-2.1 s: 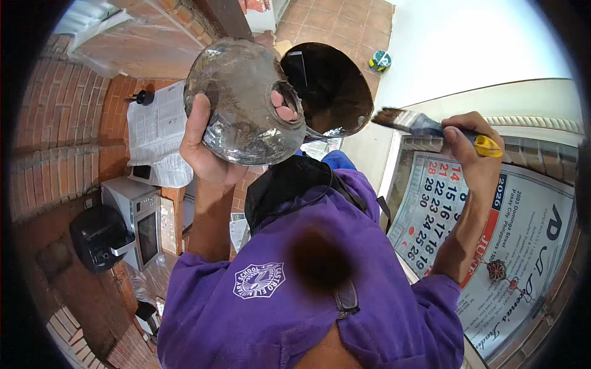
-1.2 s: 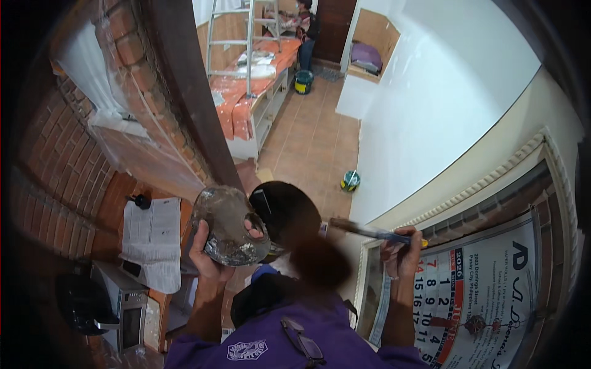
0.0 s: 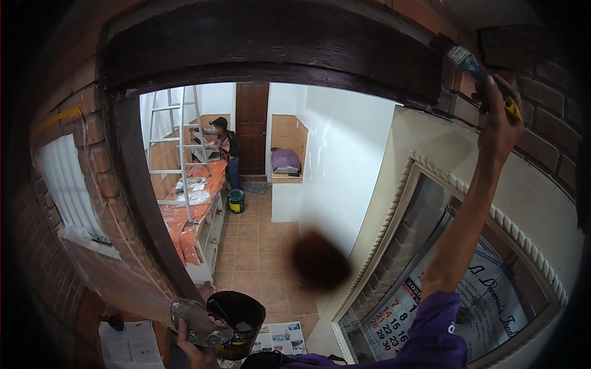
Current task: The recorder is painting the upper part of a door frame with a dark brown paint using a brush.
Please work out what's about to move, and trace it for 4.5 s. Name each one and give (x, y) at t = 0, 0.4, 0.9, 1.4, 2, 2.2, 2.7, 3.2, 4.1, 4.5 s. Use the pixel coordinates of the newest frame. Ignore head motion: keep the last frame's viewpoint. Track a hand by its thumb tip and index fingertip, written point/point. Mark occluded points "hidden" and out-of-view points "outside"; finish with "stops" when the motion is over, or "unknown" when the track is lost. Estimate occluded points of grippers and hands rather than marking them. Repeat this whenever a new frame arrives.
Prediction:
paintbrush with blue and yellow handle: (477, 72) (372, 6) outside outside outside outside outside outside outside outside
black paint can: (236, 321) (235, 319) (225, 322) (209, 324) (209, 324) (211, 324) (205, 326) (207, 329) (211, 327) (213, 325)
paint-stained clear plastic dome: (200, 323) (200, 324) (196, 333) (185, 337) (184, 336) (185, 337) (183, 340) (186, 340) (191, 338) (194, 337)
left hand: (177, 318)/(201, 310) (179, 321)/(203, 312) (176, 333)/(196, 321) (167, 339)/(182, 327) (166, 338)/(183, 326) (166, 338)/(184, 327) (166, 341)/(182, 331) (168, 343)/(185, 332) (174, 339)/(190, 331) (176, 338)/(193, 330)
right hand: (487, 80)/(491, 76) (393, 3)/(393, 2) outside outside outside outside outside outside outside (214, 3)/outside

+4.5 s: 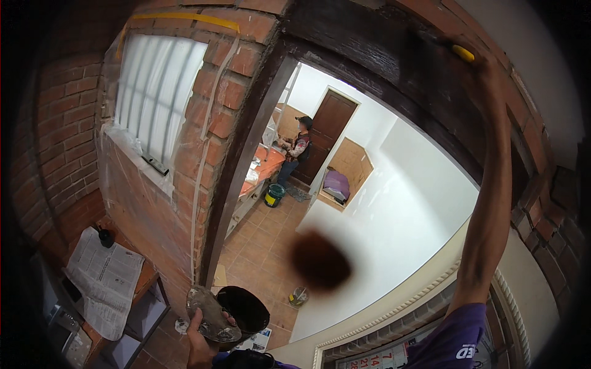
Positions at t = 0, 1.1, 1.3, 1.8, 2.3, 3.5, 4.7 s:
paintbrush with blue and yellow handle: (441, 44) (509, 121) (493, 195) (295, 321) (275, 331) (335, 317) (331, 323)
black paint can: (242, 313) (265, 315) (269, 311) (282, 315) (283, 323) hidden (295, 316)
paint-stained clear plastic dome: (213, 315) (233, 311) (236, 310) (245, 316) (248, 325) hidden (258, 315)
left hand: (192, 307)/(216, 307) (214, 303)/(237, 302) (218, 299)/(243, 299) (230, 306)/(254, 304) (231, 314)/(257, 313) unknown
right hand: (446, 53)/(444, 37) (515, 134)/(518, 122) (514, 210)/(519, 195) (297, 319)/(300, 314) (274, 333)/(274, 327) (345, 311)/(344, 312) (348, 313)/(346, 315)

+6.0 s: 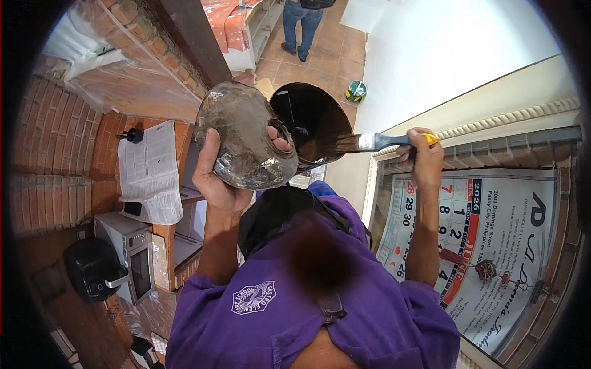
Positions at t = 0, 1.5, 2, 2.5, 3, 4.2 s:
black paint can: (311, 124) (305, 136) (300, 138) (297, 137) (294, 139) (299, 136)
left hand: (204, 129)/(250, 108) (213, 118)/(248, 102) (210, 123)/(248, 111) (208, 127)/(245, 111) (206, 131)/(244, 117) (211, 124)/(249, 110)

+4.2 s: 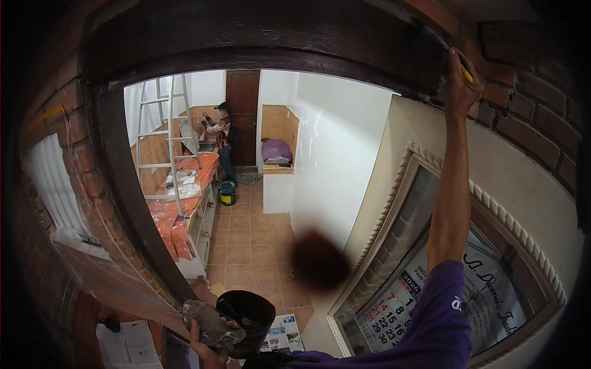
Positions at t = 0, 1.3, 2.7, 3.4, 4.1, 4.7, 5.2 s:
paintbrush with blue and yellow handle: (451, 53) (457, 50) (467, 51) stops
right hand: (452, 52)/(451, 49) (456, 44)/(455, 45) (468, 49)/(466, 51) stops

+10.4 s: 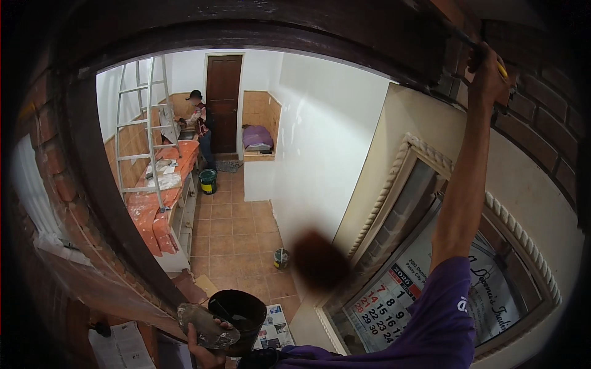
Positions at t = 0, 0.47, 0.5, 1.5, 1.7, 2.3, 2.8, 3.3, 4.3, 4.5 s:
paintbrush with blue and yellow handle: (477, 47) (471, 48) (471, 45) (426, 89) (358, 174) (265, 317) (260, 329) (273, 316) (291, 299) (285, 307)
paint-stained clear plastic dome: (208, 326) (209, 324) (209, 324) (204, 324) (203, 325) (201, 333) (206, 340) stops
left hand: (185, 323)/(203, 314) (187, 322)/(207, 314) (187, 322)/(206, 313) (182, 322)/(201, 312) (180, 324)/(202, 311) (179, 332)/(199, 316) (183, 340)/(205, 325) (184, 343)/(207, 327) (180, 340)/(202, 323) (178, 340)/(200, 323)
right hand: (481, 43)/(477, 46) (473, 42)/(471, 47) (472, 41)/(469, 46) (456, 114)/(444, 100) (404, 191)/(385, 182) (272, 319)/(269, 314) (263, 332)/(261, 328) (278, 319)/(277, 315) (301, 298)/(299, 295) (297, 305)/(295, 302)

